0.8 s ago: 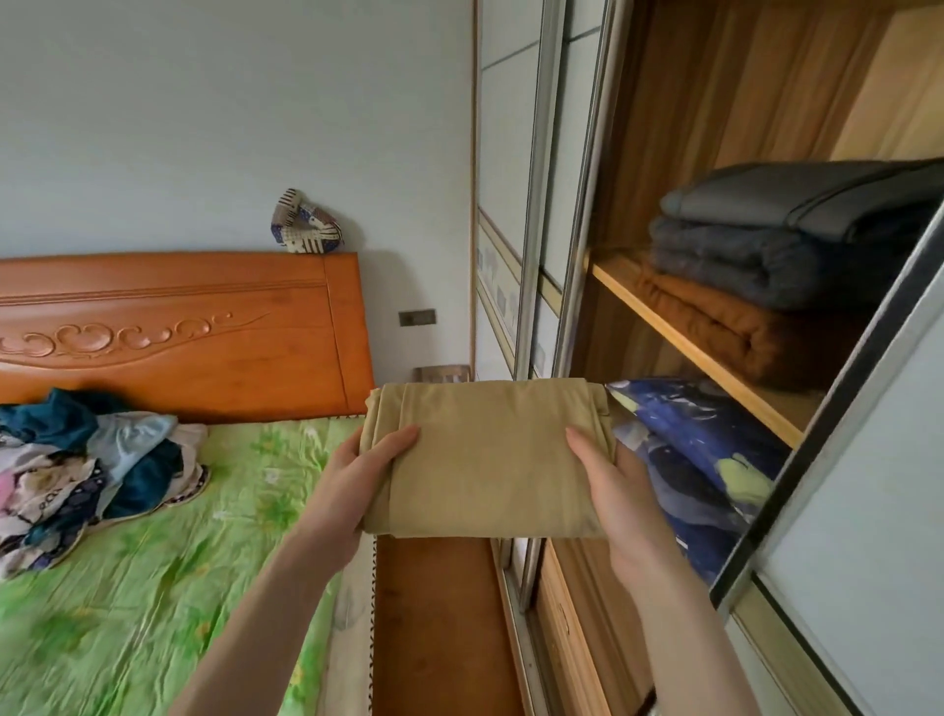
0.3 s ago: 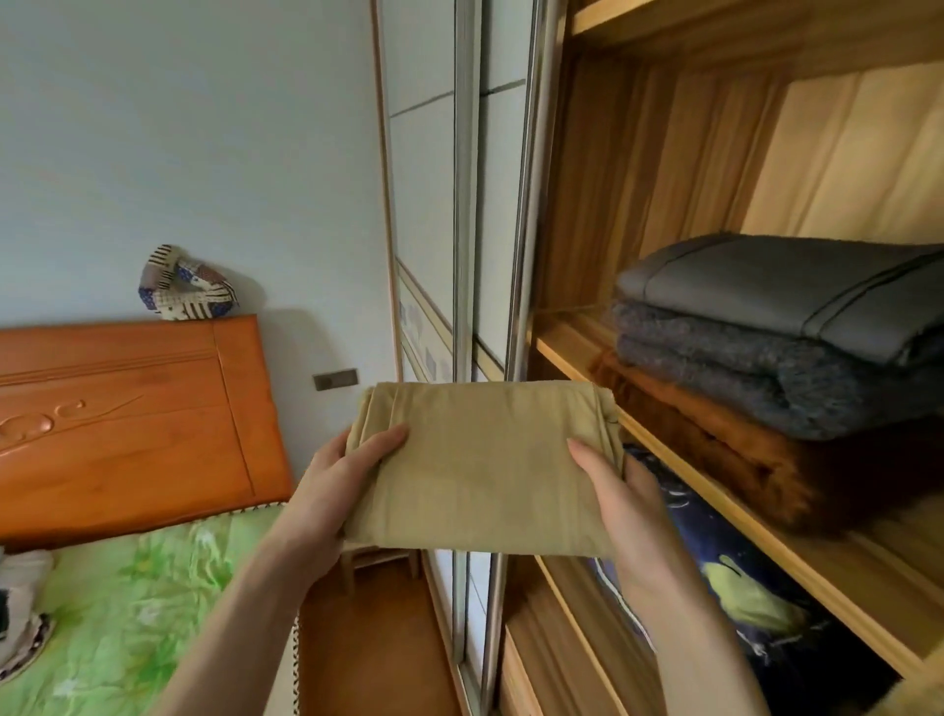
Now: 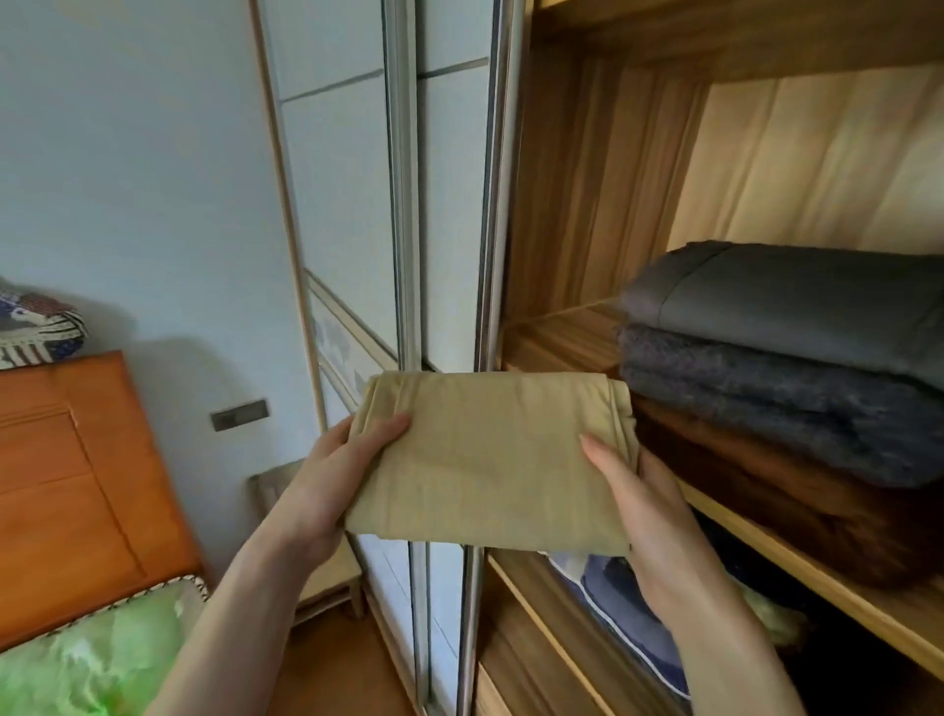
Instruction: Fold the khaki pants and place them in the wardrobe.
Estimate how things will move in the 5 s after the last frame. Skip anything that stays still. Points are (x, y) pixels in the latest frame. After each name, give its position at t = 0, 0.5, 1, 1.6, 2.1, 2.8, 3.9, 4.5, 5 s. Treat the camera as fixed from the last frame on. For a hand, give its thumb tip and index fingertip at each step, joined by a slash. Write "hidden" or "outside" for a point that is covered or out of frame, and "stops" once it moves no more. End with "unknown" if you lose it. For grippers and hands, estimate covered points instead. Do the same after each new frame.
folded khaki pants: (493, 459) (446, 339) (619, 246) (857, 252) (817, 272) (798, 236) (798, 236) (798, 236) hidden
white sliding wardrobe door: (451, 281) (451, 281) (451, 281) (451, 281) (451, 281) (451, 281) (497, 206) (535, 217) (590, 230)
left hand: (409, 416)/(404, 416) (390, 310)/(408, 320) (534, 206)/(545, 205) (751, 183)/(684, 185) (747, 222)/(775, 216) (504, 201)/(508, 141) (488, 246)/(486, 187) (532, 264)/(532, 197) (604, 293)/(605, 221)
right hand: (583, 433)/(588, 414) (527, 315)/(539, 317) (764, 194)/(766, 223) outside (928, 222)/(940, 212) (573, 220)/(623, 154) (512, 219)/(507, 144) (615, 241)/(651, 154) (635, 312)/(685, 222)

